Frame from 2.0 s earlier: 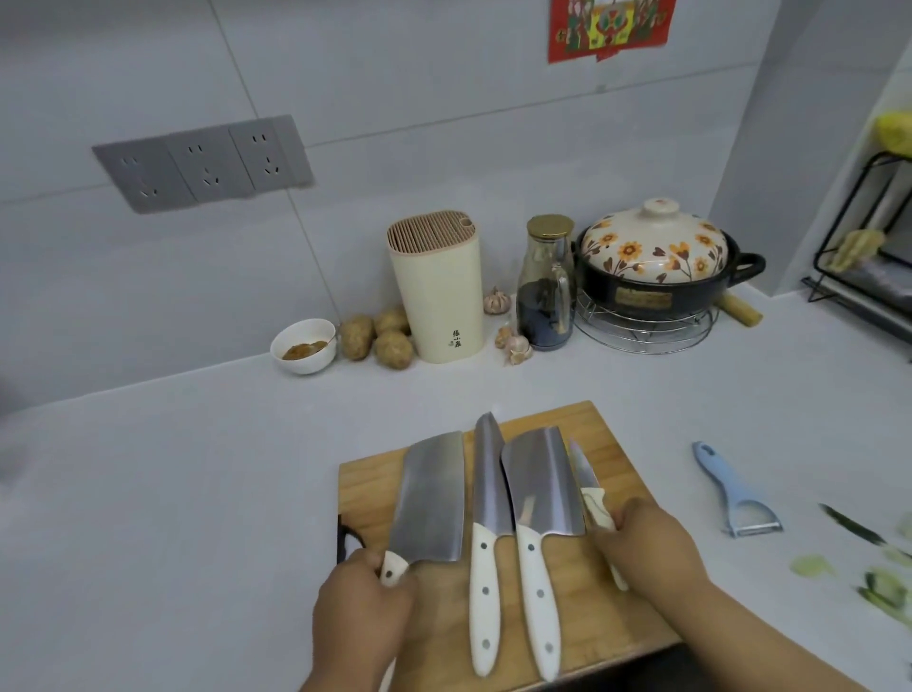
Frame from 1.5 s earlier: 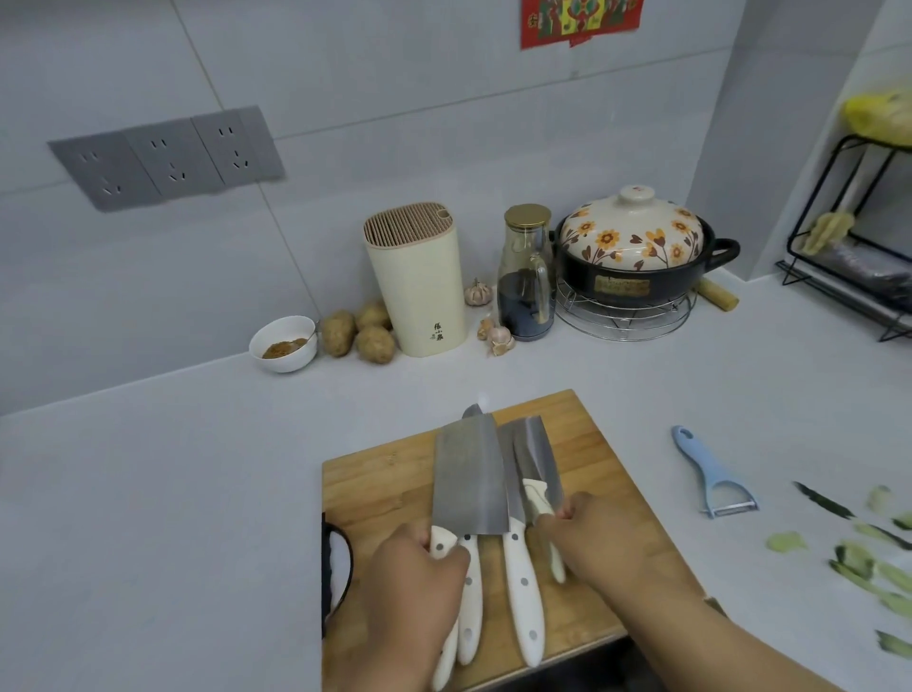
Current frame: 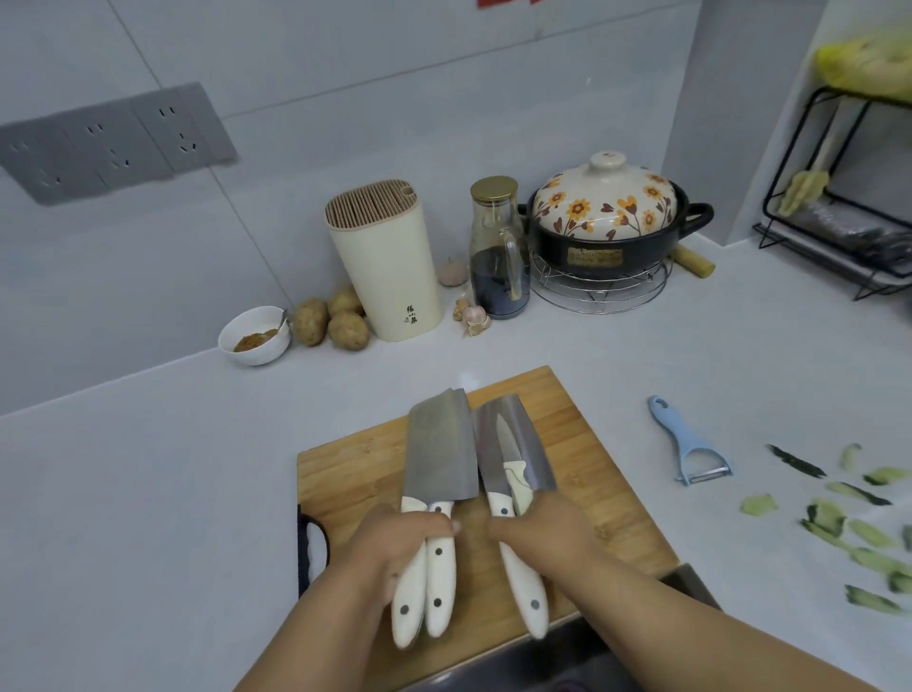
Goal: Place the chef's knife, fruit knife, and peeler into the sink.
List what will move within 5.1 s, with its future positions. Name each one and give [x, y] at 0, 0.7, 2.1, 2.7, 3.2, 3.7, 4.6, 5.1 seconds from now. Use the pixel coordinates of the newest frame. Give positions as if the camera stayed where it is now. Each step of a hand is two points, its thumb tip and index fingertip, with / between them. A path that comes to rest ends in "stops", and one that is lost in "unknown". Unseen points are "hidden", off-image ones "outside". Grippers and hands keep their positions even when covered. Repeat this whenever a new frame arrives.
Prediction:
broad white-handled cleaver: [428, 488] [585, 463] outside outside outside outside outside outside
white-handled chef's knife: [446, 502] [628, 516] hidden outside outside outside outside outside
curved white-handled cleaver: [504, 499] [749, 577] hidden outside outside outside outside outside
small fruit knife: [517, 477] [761, 509] hidden outside outside outside outside outside
left hand: [457, 529]/[438, 531] [623, 517]/[595, 525] outside outside unknown
right hand: [488, 522]/[504, 529] [719, 581]/[717, 586] outside outside outside outside outside outside

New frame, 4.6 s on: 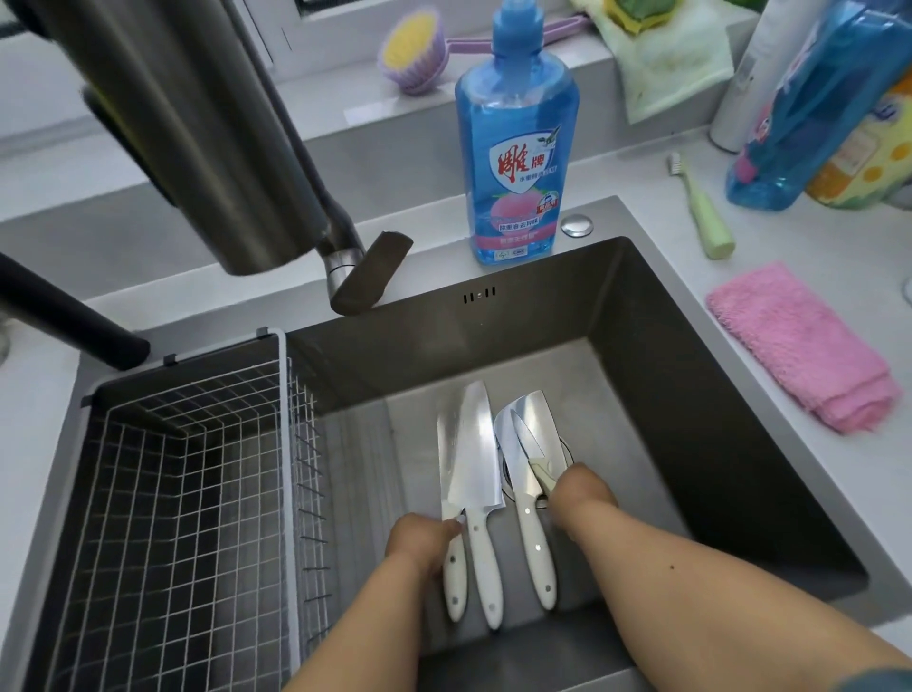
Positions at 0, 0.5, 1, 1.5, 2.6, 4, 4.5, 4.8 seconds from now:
light blue peeler: outside outside outside outside outside [597, 467] [598, 486] [598, 486]
left hand: [465, 514]/[448, 540] [435, 499]/[416, 516] outside outside outside [465, 507]/[483, 509] [429, 514]/[450, 512] [318, 548]/[344, 546]
right hand: [555, 495]/[568, 484] [483, 450]/[500, 458] [103, 552]/[125, 586] outside outside [600, 472]/[586, 464] [582, 429]/[594, 418] [421, 427]/[418, 447]

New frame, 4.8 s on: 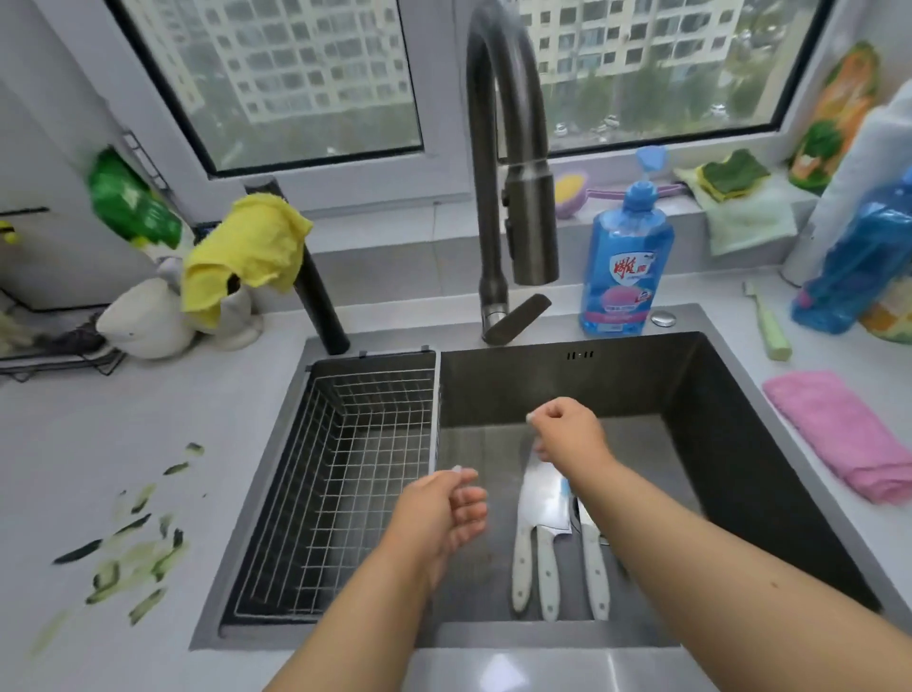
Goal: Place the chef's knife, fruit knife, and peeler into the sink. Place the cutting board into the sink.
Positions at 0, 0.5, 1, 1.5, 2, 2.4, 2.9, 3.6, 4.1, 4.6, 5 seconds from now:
wooden cutting board: outside outside outside outside outside outside [126, 603] [552, 468] [581, 501] [580, 500] [576, 507]
left hand: [463, 471]/[479, 475] [117, 602]/[146, 591] outside outside unknown
right hand: [535, 419]/[533, 429] [201, 502]/[202, 517] outside outside outside outside [303, 424]/[327, 461] [696, 409]/[676, 447] [711, 451]/[695, 494] [707, 447]/[691, 479] [696, 452]/[683, 482]

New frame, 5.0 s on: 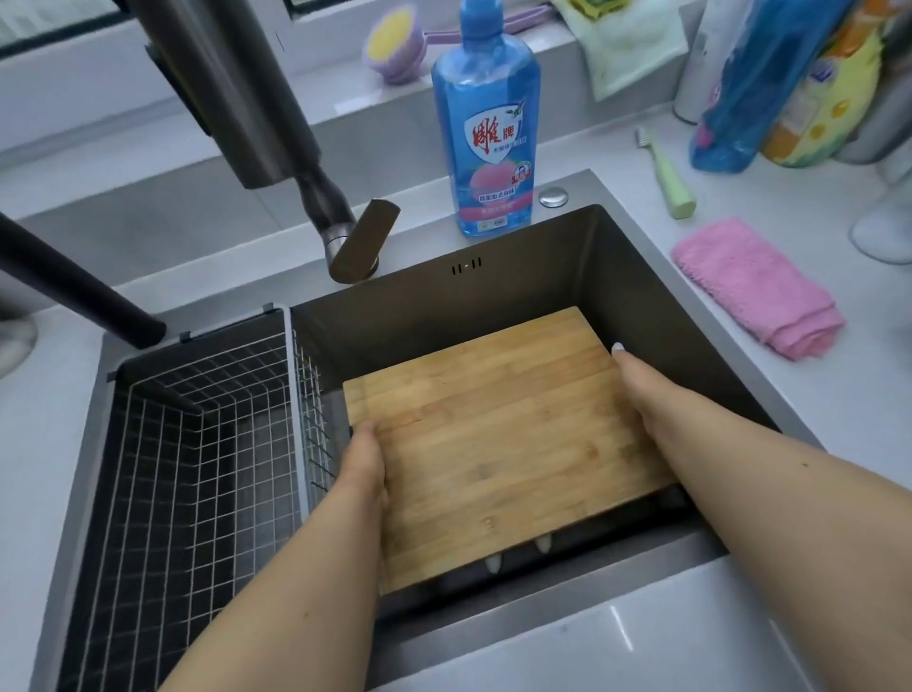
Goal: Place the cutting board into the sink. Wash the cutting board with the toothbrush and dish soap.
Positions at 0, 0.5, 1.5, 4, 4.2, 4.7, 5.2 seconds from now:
wooden cutting board: [502, 439] [505, 448] [521, 442] [503, 407] stops
light green toothbrush: [668, 177] [668, 177] [668, 177] [506, 273] [509, 268] [632, 14] outside
left hand: [381, 415]/[404, 426] [385, 424]/[402, 440] [428, 412]/[404, 409] [384, 248]/[369, 250] [375, 195]/[369, 197] [425, 13]/outside [410, 14]/outside
right hand: [614, 347]/[606, 380] [603, 351]/[606, 381] [568, 258]/[580, 252] [523, 229]/[495, 239] [531, 224]/[500, 231] outside outside

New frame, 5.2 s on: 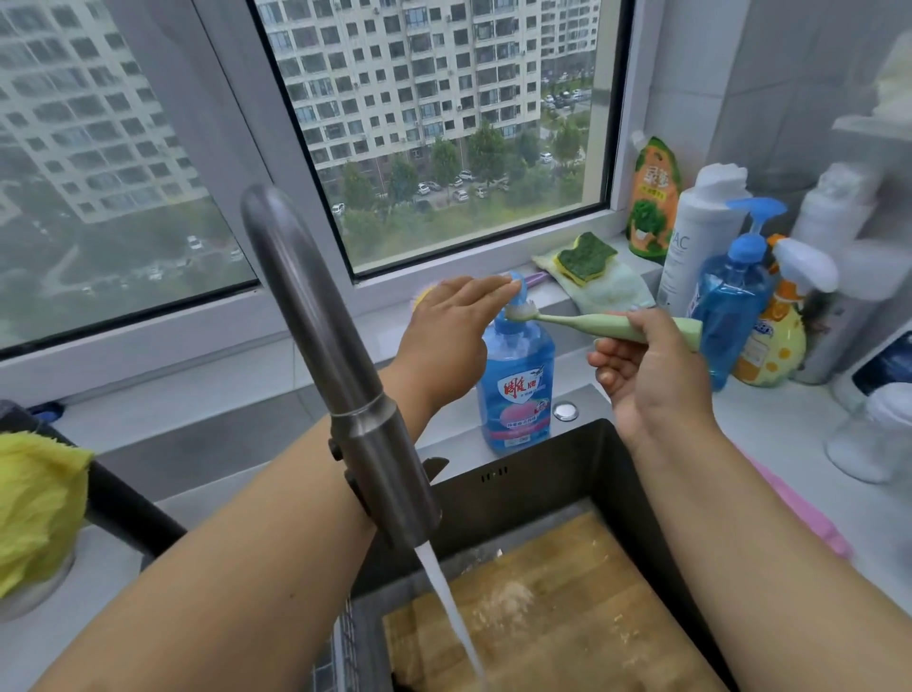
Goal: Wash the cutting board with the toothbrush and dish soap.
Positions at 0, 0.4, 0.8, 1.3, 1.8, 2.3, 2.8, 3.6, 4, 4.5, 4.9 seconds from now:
wooden cutting board: [549, 635] [549, 635] [549, 635] [552, 667] [549, 676] [558, 672] [530, 676] outside outside stops
light green toothbrush: [606, 325] [625, 338] [612, 540] outside [600, 665] outside [512, 691] [432, 666] [438, 596] [492, 608] [495, 645]
left hand: [462, 325]/[511, 272] [460, 330]/[510, 267] [410, 501]/[414, 480] outside [410, 688]/outside [414, 632]/[436, 657] [397, 627]/[417, 665] [381, 646]/[402, 648] [383, 653]/[406, 647] [391, 650]/[412, 659] [392, 652]/[410, 660]
right hand: [624, 310]/[608, 322] [649, 331]/[623, 325] [664, 523]/[611, 527] outside outside outside outside/[513, 659] outside/[426, 640] [437, 616]/[431, 592] [492, 625]/[493, 596] unknown

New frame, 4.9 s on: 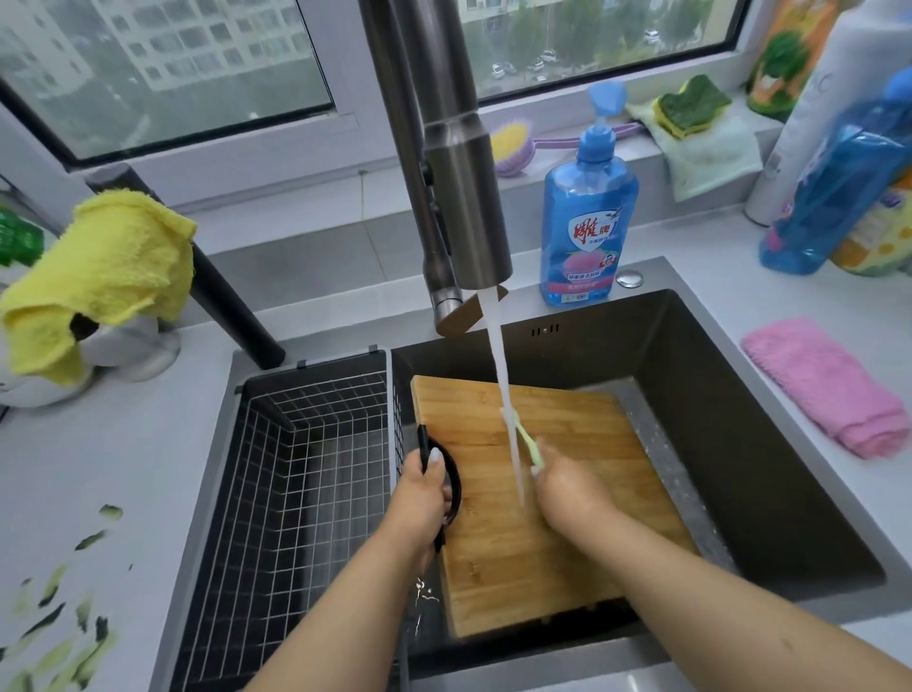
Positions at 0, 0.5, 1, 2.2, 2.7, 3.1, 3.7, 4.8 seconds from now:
wooden cutting board: [542, 497] [547, 474] [552, 466] [557, 460] [555, 467] [547, 465] [547, 468] [545, 482]
light green toothbrush: [526, 459] [526, 495] [555, 494] [618, 537] [674, 515] [679, 507] [695, 485] [527, 420]
left hand: [437, 444]/[451, 456] [429, 402]/[439, 417] [428, 397]/[440, 418] [430, 401]/[442, 427] [430, 402]/[444, 434] [427, 403]/[443, 432] [431, 408]/[445, 432] [429, 413]/[442, 434]

